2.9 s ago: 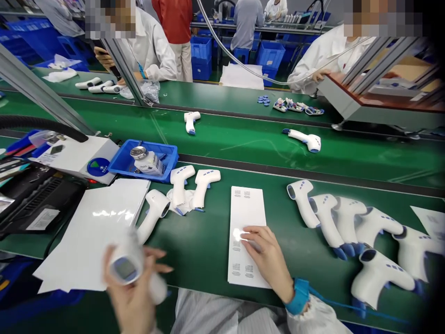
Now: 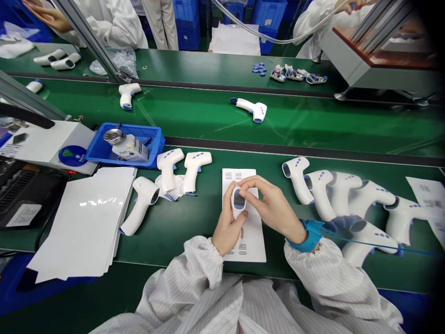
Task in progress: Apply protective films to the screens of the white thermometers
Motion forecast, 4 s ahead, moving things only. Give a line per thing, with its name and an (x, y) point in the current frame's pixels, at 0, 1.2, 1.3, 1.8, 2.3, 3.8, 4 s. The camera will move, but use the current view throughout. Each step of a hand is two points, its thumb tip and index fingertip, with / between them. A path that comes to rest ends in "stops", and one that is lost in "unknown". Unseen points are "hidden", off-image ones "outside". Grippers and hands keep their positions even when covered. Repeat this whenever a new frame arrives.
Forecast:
white infrared thermometer: (238, 204) (239, 203) (239, 203) (239, 202) (227, 161) (228, 100) (228, 100)
white infrared thermometer: (252, 109) (252, 109) (252, 109) (252, 109) (252, 109) (228, 208) (230, 202)
left hand: (245, 211)/(233, 182) (240, 203)/(231, 184) (240, 203)/(231, 184) (241, 205)/(233, 184) (227, 170)/(213, 153) (240, 198)/(222, 184) (242, 193)/(224, 178)
right hand: (244, 191)/(241, 194) (244, 191)/(241, 194) (244, 191)/(241, 194) (237, 197)/(237, 188) (227, 177)/(227, 177) (244, 173)/(241, 173) (241, 169)/(238, 171)

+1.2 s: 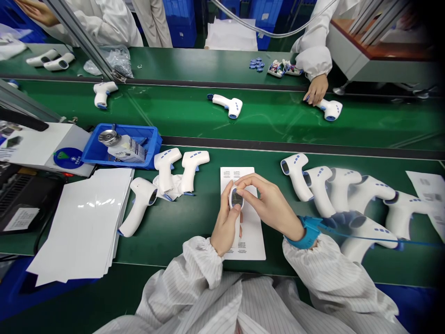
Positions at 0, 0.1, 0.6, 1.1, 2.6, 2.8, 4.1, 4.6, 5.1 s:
white infrared thermometer: (236, 202) (236, 202) (237, 201) (223, 161) (224, 98) stops
white infrared thermometer: (228, 105) (228, 105) (228, 105) (228, 105) (225, 207) (227, 202) (232, 197) stops
left hand: (238, 202)/(229, 183) (238, 202)/(229, 183) (239, 204)/(231, 183) (224, 169)/(209, 152) (238, 197)/(220, 183) (240, 192)/(222, 177) (243, 197)/(227, 175) (238, 202)/(228, 176) (238, 204)/(227, 176)
right hand: (242, 189)/(239, 193) (242, 190)/(239, 193) (235, 196)/(234, 187) (224, 176)/(225, 176) (243, 171)/(239, 171) (239, 168)/(237, 169) (241, 192)/(240, 195) (236, 186)/(236, 189) (236, 185)/(235, 188)

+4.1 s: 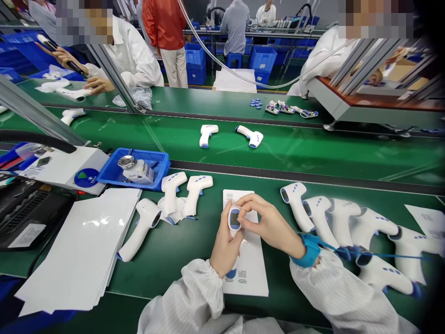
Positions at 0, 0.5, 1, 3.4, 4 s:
white infrared thermometer: (234, 224) (234, 224) (234, 225) (233, 135) (233, 135)
white infrared thermometer: (251, 136) (251, 136) (251, 136) (193, 130) (222, 228)
left hand: (244, 224)/(229, 201) (240, 230)/(230, 201) (240, 231)/(230, 201) (207, 206)/(211, 199) (238, 228)/(224, 201)
right hand: (243, 219)/(242, 222) (238, 212)/(238, 216) (238, 212)/(237, 214) (192, 128)/(197, 124) (241, 218)/(231, 201)

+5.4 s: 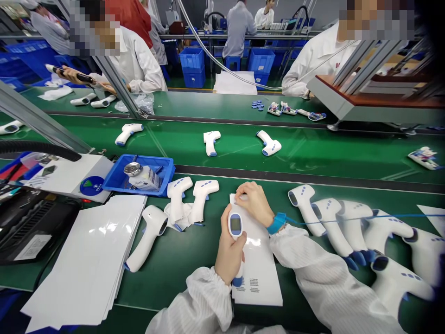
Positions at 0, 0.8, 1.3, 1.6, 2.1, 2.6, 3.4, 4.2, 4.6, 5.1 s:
white infrared thermometer: (236, 232) (238, 229) (238, 229) (238, 229) (238, 231) (238, 233) (238, 232) (245, 133) stops
white infrared thermometer: (268, 143) (268, 143) (268, 143) (268, 143) (268, 143) (268, 143) (268, 143) (195, 134) (192, 133) (239, 228)
left hand: (244, 229)/(229, 206) (249, 231)/(233, 204) (248, 234)/(232, 204) (248, 234)/(232, 204) (247, 235)/(233, 204) (242, 228)/(232, 206) (240, 230)/(229, 207) (232, 217)/(235, 210) (204, 209)/(207, 203) (250, 229)/(231, 194)
right hand: (238, 197)/(237, 200) (244, 223)/(243, 226) (243, 219)/(241, 222) (243, 218)/(242, 221) (243, 217)/(242, 221) (243, 217)/(242, 220) (248, 206)/(246, 209) (198, 137)/(212, 134) (195, 142)/(200, 131) (247, 219)/(241, 203)

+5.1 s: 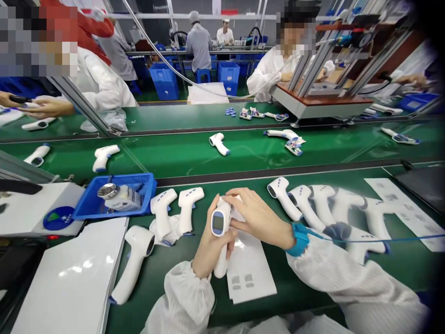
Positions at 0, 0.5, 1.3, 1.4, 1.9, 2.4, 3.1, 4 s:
white infrared thermometer: (221, 228) (232, 266) (233, 259) stops
left hand: (235, 228)/(215, 199) (244, 256)/(220, 228) (244, 254)/(224, 227) (244, 255)/(225, 227) (243, 259)/(224, 227) (242, 261)/(224, 226) (238, 257)/(224, 228) (235, 254)/(225, 228)
right hand: (231, 219)/(224, 205) (255, 274)/(249, 276) (262, 318)/(263, 327) (256, 294)/(257, 304) (238, 244)/(238, 250) (237, 241)/(236, 246) (237, 240)/(236, 246) (232, 242)/(228, 240)

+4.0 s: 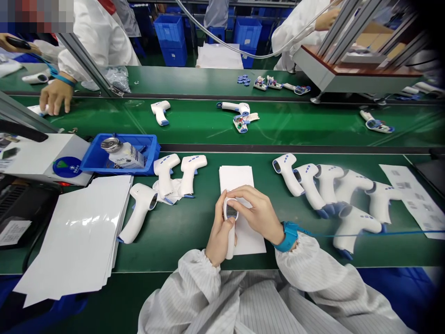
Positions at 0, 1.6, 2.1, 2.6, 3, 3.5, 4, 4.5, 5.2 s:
white infrared thermometer: (230, 218) (239, 102) stops
white infrared thermometer: (236, 108) (236, 108) (188, 80) (168, 68) (225, 208) (224, 237) (223, 228) (243, 228) (242, 222)
right hand: (231, 201)/(227, 200) (232, 116)/(234, 114) (203, 105)/(208, 103) (230, 145)/(206, 120) (249, 195)/(243, 177) (234, 233)/(229, 235) (234, 236)/(232, 240) (253, 224)/(253, 229) (243, 206)/(246, 211)

